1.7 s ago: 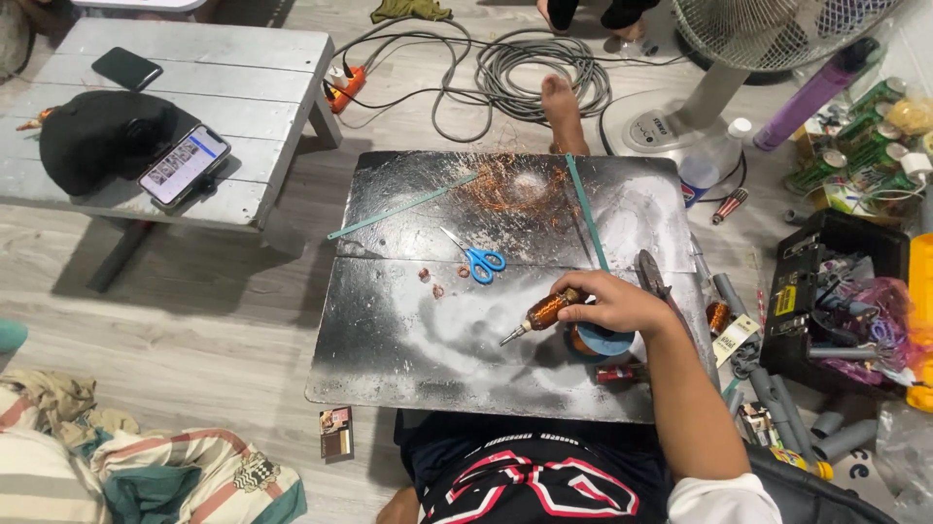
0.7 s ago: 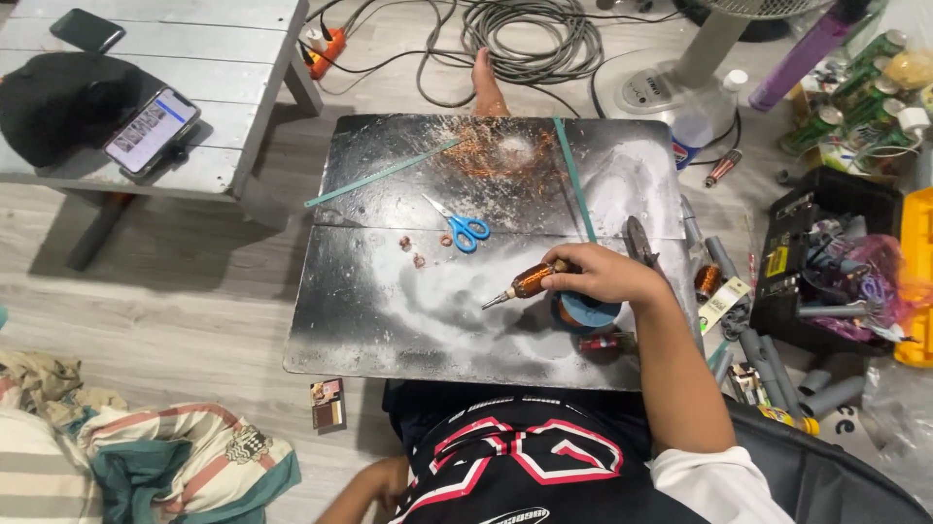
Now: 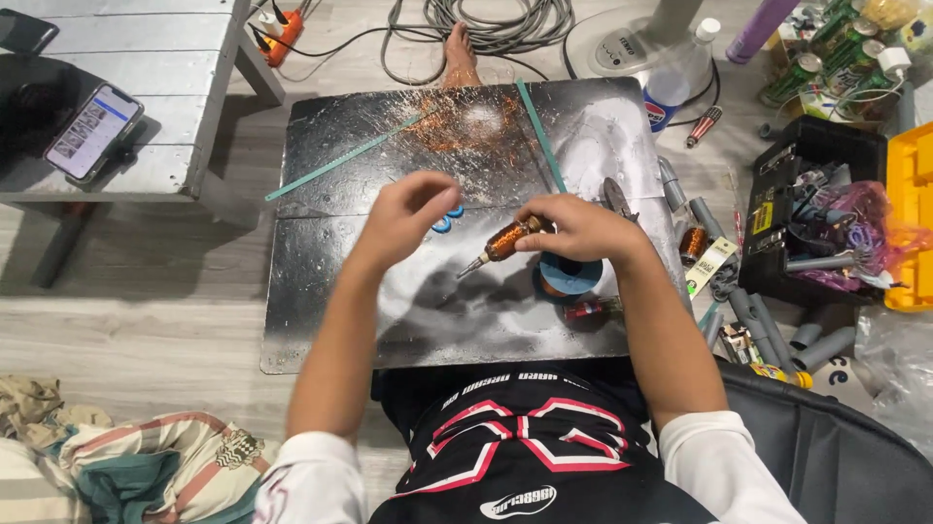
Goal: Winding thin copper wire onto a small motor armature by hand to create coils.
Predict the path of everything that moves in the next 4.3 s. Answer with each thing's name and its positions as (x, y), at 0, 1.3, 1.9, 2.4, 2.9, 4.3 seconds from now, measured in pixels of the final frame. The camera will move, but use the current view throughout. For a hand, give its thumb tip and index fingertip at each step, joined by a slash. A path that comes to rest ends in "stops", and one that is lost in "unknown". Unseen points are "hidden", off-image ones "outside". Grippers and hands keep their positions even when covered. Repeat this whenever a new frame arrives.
copper-wound motor armature: (506, 240) (493, 208) (476, 188) (451, 171) (404, 167) (316, 151)
blue spool of copper wire: (567, 275) (567, 275) (538, 266) (546, 251) (546, 251) (569, 230)
left hand: (456, 200)/(461, 192) (502, 224)/(502, 190) (492, 205)/(479, 169) (448, 182)/(441, 154) (394, 166)/(403, 141) (298, 162)/(314, 140)
right hand: (518, 245)/(518, 227) (500, 214)/(509, 162) (512, 247)/(509, 241) (537, 222)/(529, 212) (536, 221)/(560, 229) (586, 259)/(585, 230)

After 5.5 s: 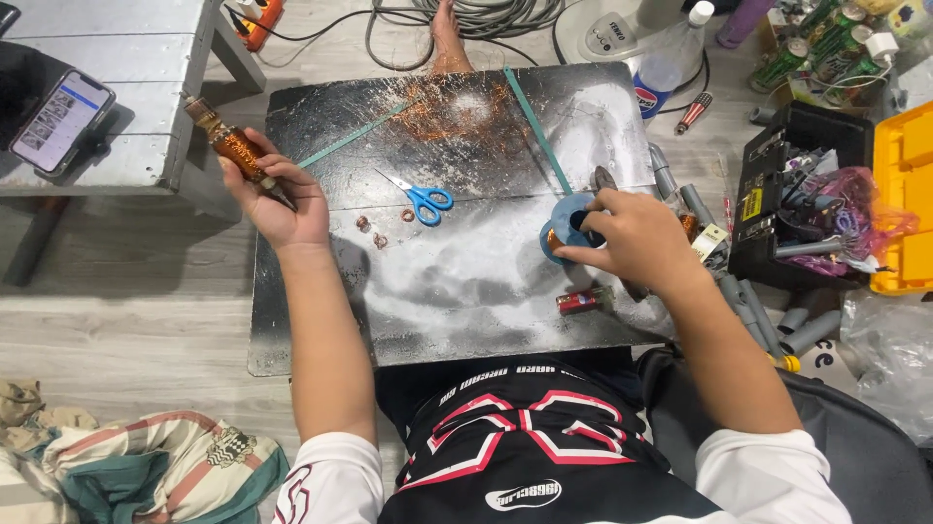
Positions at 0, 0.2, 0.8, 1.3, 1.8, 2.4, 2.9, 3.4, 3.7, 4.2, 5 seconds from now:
copper-wound motor armature: (238, 150) (240, 149) (288, 144) (409, 156) (421, 161) (426, 164) (425, 169) (439, 170) (438, 173) (449, 175) (453, 181)
left hand: (218, 164)/(242, 136) (217, 161)/(242, 136) (272, 146)/(278, 129) (388, 149)/(410, 142) (400, 150)/(439, 147) (401, 153)/(431, 146) (404, 151)/(435, 152) (412, 154)/(435, 153) (416, 153)/(438, 159) (426, 155)/(449, 159) (431, 155)/(456, 163)
right hand: (560, 250)/(589, 231) (518, 222)/(550, 210) (377, 185)/(365, 192) (485, 147)/(481, 147) (484, 140)/(473, 141) (480, 154)/(474, 163) (477, 157)/(478, 169) (475, 154)/(476, 167) (475, 156)/(475, 168) (474, 160)/(477, 172) (470, 164)/(486, 183)

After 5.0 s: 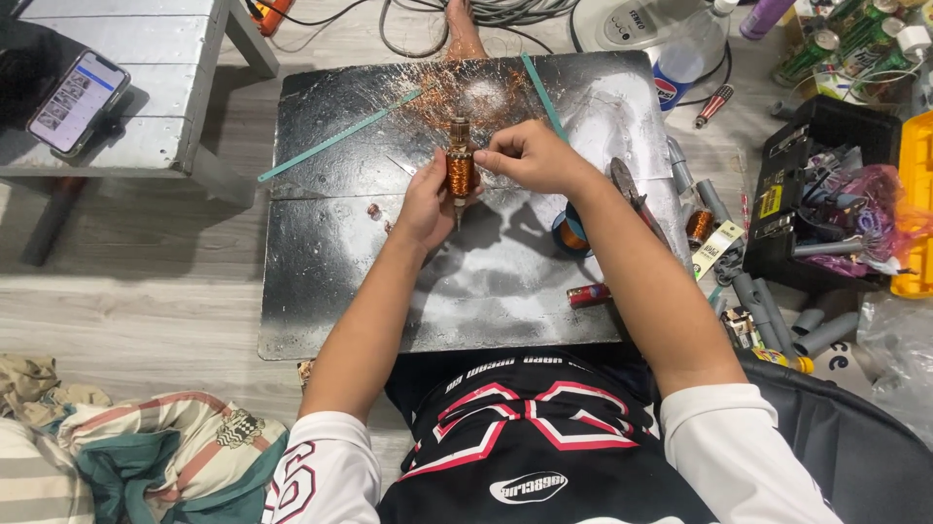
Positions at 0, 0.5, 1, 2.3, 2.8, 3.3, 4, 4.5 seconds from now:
left hand: (438, 146)/(463, 155) (443, 150)/(455, 160) (441, 147)/(462, 154) (457, 158)/(458, 167) (458, 157)/(470, 167) (449, 149)/(456, 165) (468, 160)/(463, 163) (473, 170)/(464, 170)
right hand: (477, 156)/(492, 175) (474, 159)/(497, 181) (475, 158)/(503, 183) (479, 169)/(491, 188) (472, 169)/(490, 185) (473, 170)/(493, 189) (476, 174)/(493, 192) (480, 179)/(495, 195)

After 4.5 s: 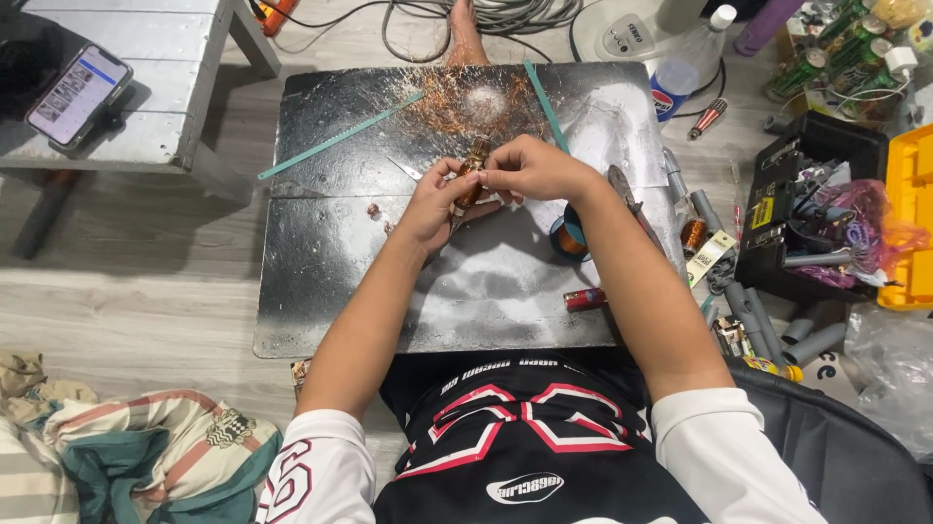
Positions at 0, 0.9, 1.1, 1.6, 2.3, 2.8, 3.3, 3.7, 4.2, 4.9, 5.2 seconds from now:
copper-wound motor armature: (468, 186) (482, 187) (480, 188) (482, 192) (490, 196) (492, 198) (494, 201) (496, 207) (494, 209) (495, 207) (493, 199)
left hand: (474, 172)/(464, 171) (473, 167)/(485, 166) (469, 165)/(485, 172) (487, 183)/(481, 179) (488, 176)/(495, 159) (488, 178)/(494, 172) (497, 187)/(493, 177) (500, 206)/(492, 188) (498, 207)/(489, 188) (499, 196)/(492, 185) (487, 180)/(482, 184)
right hand: (480, 180)/(495, 196) (511, 193)/(511, 198) (508, 189)/(509, 193) (506, 195)/(510, 190) (506, 199)/(518, 195) (508, 203)/(532, 196) (504, 206)/(510, 148) (503, 225)/(500, 149) (503, 219)/(524, 158) (502, 217)/(515, 136) (505, 212)/(525, 128)

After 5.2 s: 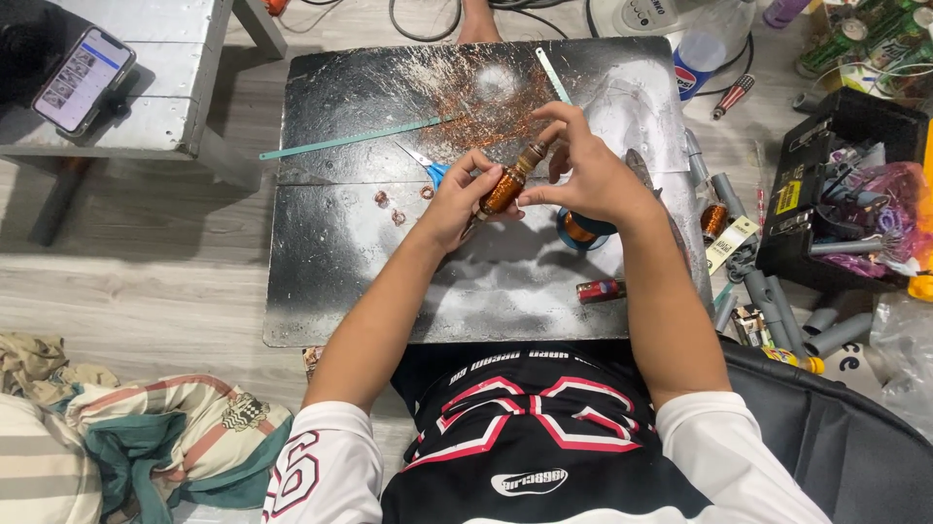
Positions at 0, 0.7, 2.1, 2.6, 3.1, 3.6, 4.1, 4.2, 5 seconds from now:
left hand: (498, 168)/(493, 172) (497, 167)/(496, 176) (522, 214)/(517, 172) (518, 193)/(513, 164) (507, 176)/(508, 169) (499, 179)/(506, 184) (500, 177)/(506, 182) (498, 177)/(504, 181) (501, 171)/(493, 179)
right hand: (516, 201)/(538, 113) (518, 207)/(538, 145) (520, 208)/(535, 179) (527, 193)/(519, 158) (529, 200)/(522, 160) (530, 212)/(520, 174) (524, 214)/(515, 167) (521, 214)/(514, 171) (510, 198)/(522, 173)

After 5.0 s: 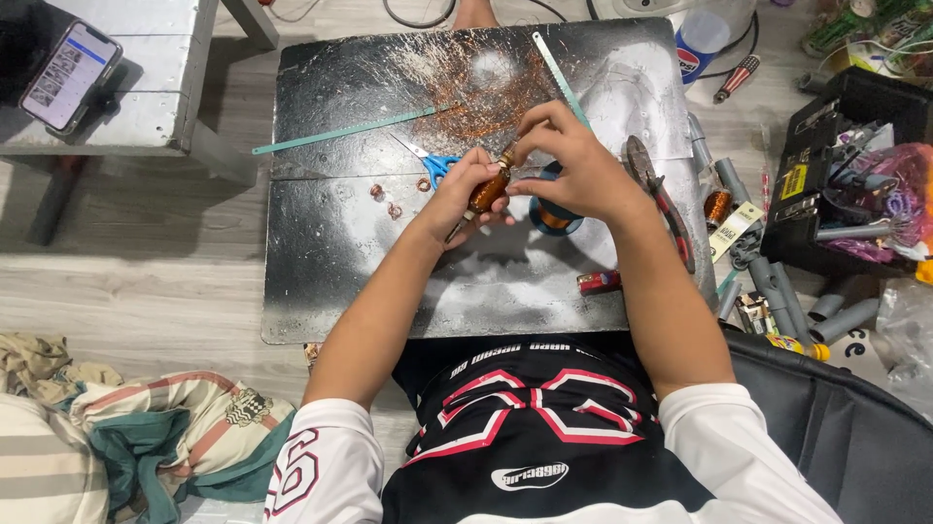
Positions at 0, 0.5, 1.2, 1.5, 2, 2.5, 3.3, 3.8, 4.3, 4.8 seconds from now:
copper-wound motor armature: (488, 189) (486, 187) (486, 187) (485, 187) (486, 187) (488, 194) (498, 180) stops
left hand: (497, 164)/(489, 172) (491, 164)/(483, 171) (488, 166)/(482, 169) (486, 167)/(479, 171) (488, 164)/(481, 172) (491, 165)/(504, 175) (484, 168)/(499, 158) (517, 197)/(508, 136) (523, 190)/(516, 138) (519, 202)/(514, 154)
right hand: (507, 190)/(518, 165) (504, 188)/(505, 176) (509, 186)/(507, 174) (508, 189)/(504, 177) (510, 187)/(505, 174) (504, 199)/(493, 158) (513, 184)/(507, 158) (514, 179)/(510, 149) stops

